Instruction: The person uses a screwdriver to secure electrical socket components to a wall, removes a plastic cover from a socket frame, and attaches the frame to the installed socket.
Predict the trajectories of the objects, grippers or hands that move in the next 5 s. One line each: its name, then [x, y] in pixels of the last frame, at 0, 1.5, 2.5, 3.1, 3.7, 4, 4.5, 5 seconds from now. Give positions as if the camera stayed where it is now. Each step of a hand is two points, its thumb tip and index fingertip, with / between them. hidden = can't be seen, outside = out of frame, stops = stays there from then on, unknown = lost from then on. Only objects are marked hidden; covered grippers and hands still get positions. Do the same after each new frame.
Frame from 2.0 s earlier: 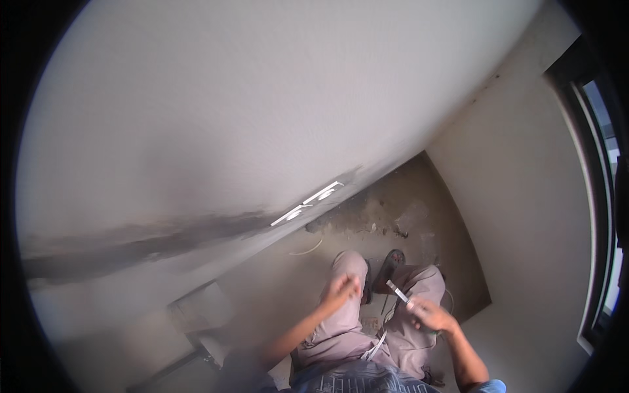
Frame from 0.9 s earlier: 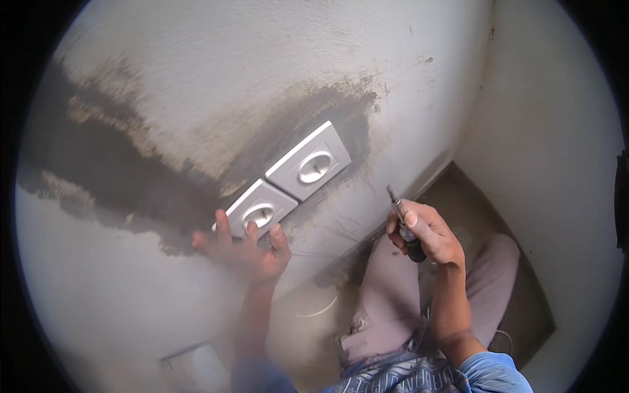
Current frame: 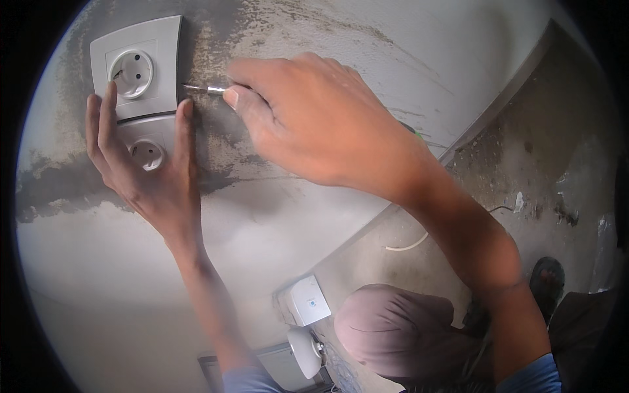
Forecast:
screwdriver with black and green handle: [295, 100] hidden outside hidden hidden hidden hidden hidden
white square socket frame: [146, 152] [146, 152] [146, 152] [146, 152] [146, 152] [151, 146] [159, 142] [237, 228]
left hand: [195, 104]/[119, 79] [149, 86]/[113, 68] [148, 76]/outside [132, 223]/[123, 203] [149, 166]/[128, 154] [151, 162]/[132, 151] [154, 148]/[133, 147] [226, 272]/[196, 250]

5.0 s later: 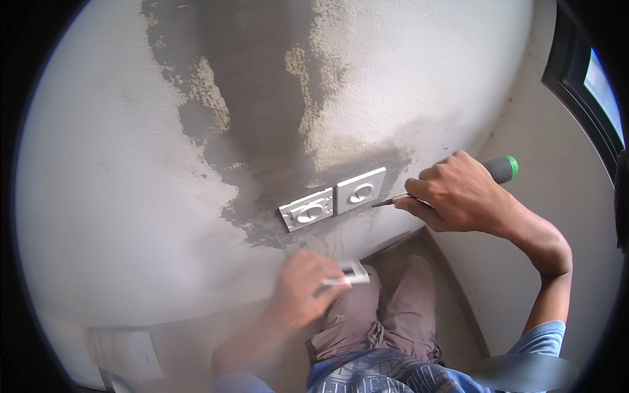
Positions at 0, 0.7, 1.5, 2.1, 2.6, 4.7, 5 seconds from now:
screwdriver with black and green handle: [452, 185] [479, 151] [462, 140] [461, 131] [452, 133] hidden hidden
white square socket frame: [346, 274] [385, 305] [385, 305] [385, 305] [385, 305] hidden hidden
white square socket frame: [361, 191] [361, 191] [361, 191] [361, 191] [363, 194] [379, 300] [369, 312]
clear plastic bag: hidden hidden hidden hidden hidden [442, 283] [422, 255]
left hand: [345, 288]/[341, 278] [370, 248]/[370, 234] [383, 231]/[366, 226] [371, 201]/[392, 203] [321, 204]/[384, 184] [354, 270]/[388, 274] [335, 284]/[377, 283]
right hand: [405, 201]/[435, 199] [405, 159]/[431, 161] [393, 168]/[419, 164] [395, 165]/[421, 160] [401, 173]/[428, 163] [448, 296]/[456, 280] [433, 279]/[431, 272]

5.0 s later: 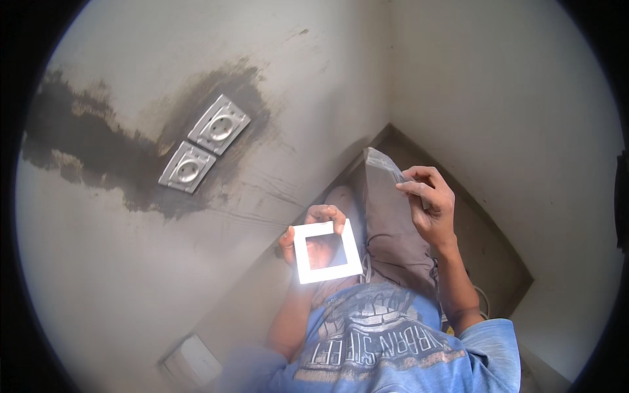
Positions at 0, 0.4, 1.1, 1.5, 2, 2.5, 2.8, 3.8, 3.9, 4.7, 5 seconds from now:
white square socket frame: [327, 252] [319, 243] [393, 164] [329, 169] [342, 177] [339, 183] [341, 193] [306, 212] [312, 214] [333, 210] [328, 209]
clear plastic bag: [385, 167] [319, 211] [341, 206] [328, 209] [329, 218] [332, 215] [335, 215] [303, 196] [306, 197] [329, 231] [326, 231]
left hand: [281, 229]/[330, 215] [276, 229]/[311, 217] [328, 215]/[328, 212] [314, 220]/[312, 217] [306, 208]/[308, 205] [309, 204]/[316, 203] [311, 204]/[316, 200] [262, 198]/[274, 189] [254, 198]/[269, 190] [302, 224]/[306, 230] [299, 221]/[303, 228]
right hand: [410, 193]/[401, 185] [348, 251]/[344, 229] [428, 172]/[413, 165] [365, 172]/[358, 169] [374, 176]/[367, 175] [368, 179]/[361, 180] [367, 188]/[362, 189] [348, 202]/[346, 173] [338, 215]/[333, 190] [360, 196]/[351, 198] [358, 197]/[347, 191]

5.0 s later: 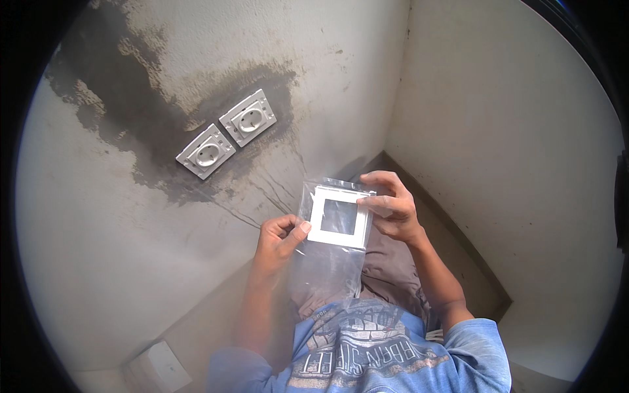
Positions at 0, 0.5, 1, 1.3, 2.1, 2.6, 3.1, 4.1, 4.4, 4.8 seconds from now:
white square socket frame: [339, 217] [317, 194] [252, 124] [249, 120] stops
clear plastic bag: [332, 239] [319, 229] [238, 114] [239, 107] [243, 105] [244, 100] [240, 102] [236, 100] [252, 121] [249, 120]
left hand: [308, 225]/[309, 234] [278, 204]/[277, 197] [237, 143]/[231, 146] [228, 135]/[219, 137] [250, 180]/[240, 139] [251, 184]/[239, 144] [254, 185]/[241, 144] [211, 123]/[203, 115] [249, 171]/[251, 166] [246, 167]/[241, 140]
right hand: [365, 212]/[359, 203] [343, 193]/[332, 185] [275, 117]/[279, 109] [269, 112]/[273, 105] [275, 113]/[279, 113] [273, 121]/[280, 122] [264, 98]/[276, 104] [265, 76]/[256, 54] [279, 114]/[247, 96] [275, 152]/[255, 129]

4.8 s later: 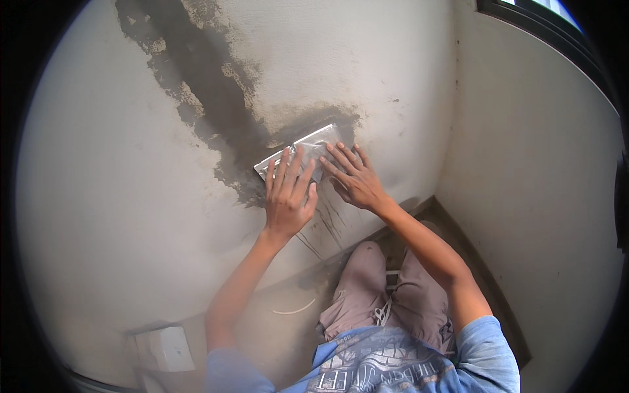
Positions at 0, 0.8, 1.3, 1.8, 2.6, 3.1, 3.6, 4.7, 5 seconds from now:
white square socket frame: [392, 280] [392, 280] [392, 280] [392, 280] [390, 260] [434, 241] [461, 268] [456, 268] [446, 260]
clear plastic bag: hidden hidden [418, 271] [418, 271] [418, 271] [418, 271] [418, 271] [376, 278] [366, 277]
left hand: [310, 188]/[310, 164] [330, 168]/[329, 143] [340, 294]/[337, 268] [377, 271]/[377, 268] [383, 259]/[381, 252] [411, 242]/[409, 241] [395, 277]/[392, 272] [366, 271]/[363, 274] [348, 271]/[347, 275]
right hand: [336, 181]/[321, 158] [340, 190]/[332, 165] [404, 221]/[404, 219] [411, 259]/[408, 257] [411, 235]/[413, 231] [453, 215]/[453, 219] [467, 265]/[469, 263] [456, 273]/[455, 273] [450, 267]/[451, 265]

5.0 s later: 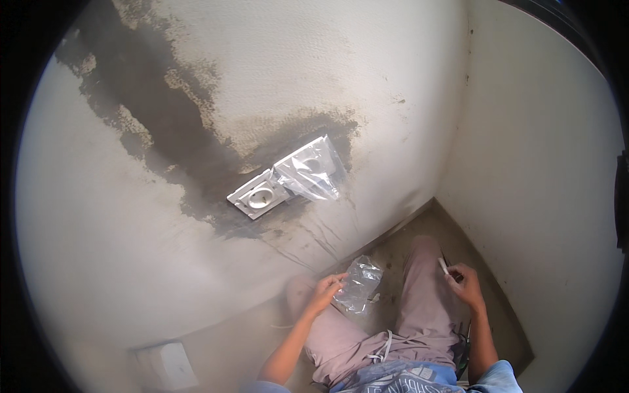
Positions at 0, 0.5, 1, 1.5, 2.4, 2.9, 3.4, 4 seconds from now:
white square socket frame: [443, 267] [445, 246] [352, 276] [358, 299] [349, 294] [345, 323] [335, 337] [314, 318]
clear plastic bag: [359, 285] [331, 333] [321, 347] [313, 346] [307, 346] [304, 347] [309, 348] [316, 329]
left hand: [341, 284]/[340, 289] [304, 337]/[302, 332] [296, 337]/[289, 329] [349, 329]/[336, 339] [332, 339]/[325, 342] [319, 333]/[317, 337] [318, 334]/[314, 330] [296, 320]/[297, 321]
right hand: [448, 275]/[449, 272] [459, 242]/[456, 244] [370, 271]/[368, 269] [376, 298]/[375, 293] [365, 299]/[361, 289] [344, 312]/[339, 309] [326, 327]/[321, 325] [318, 311]/[313, 301]

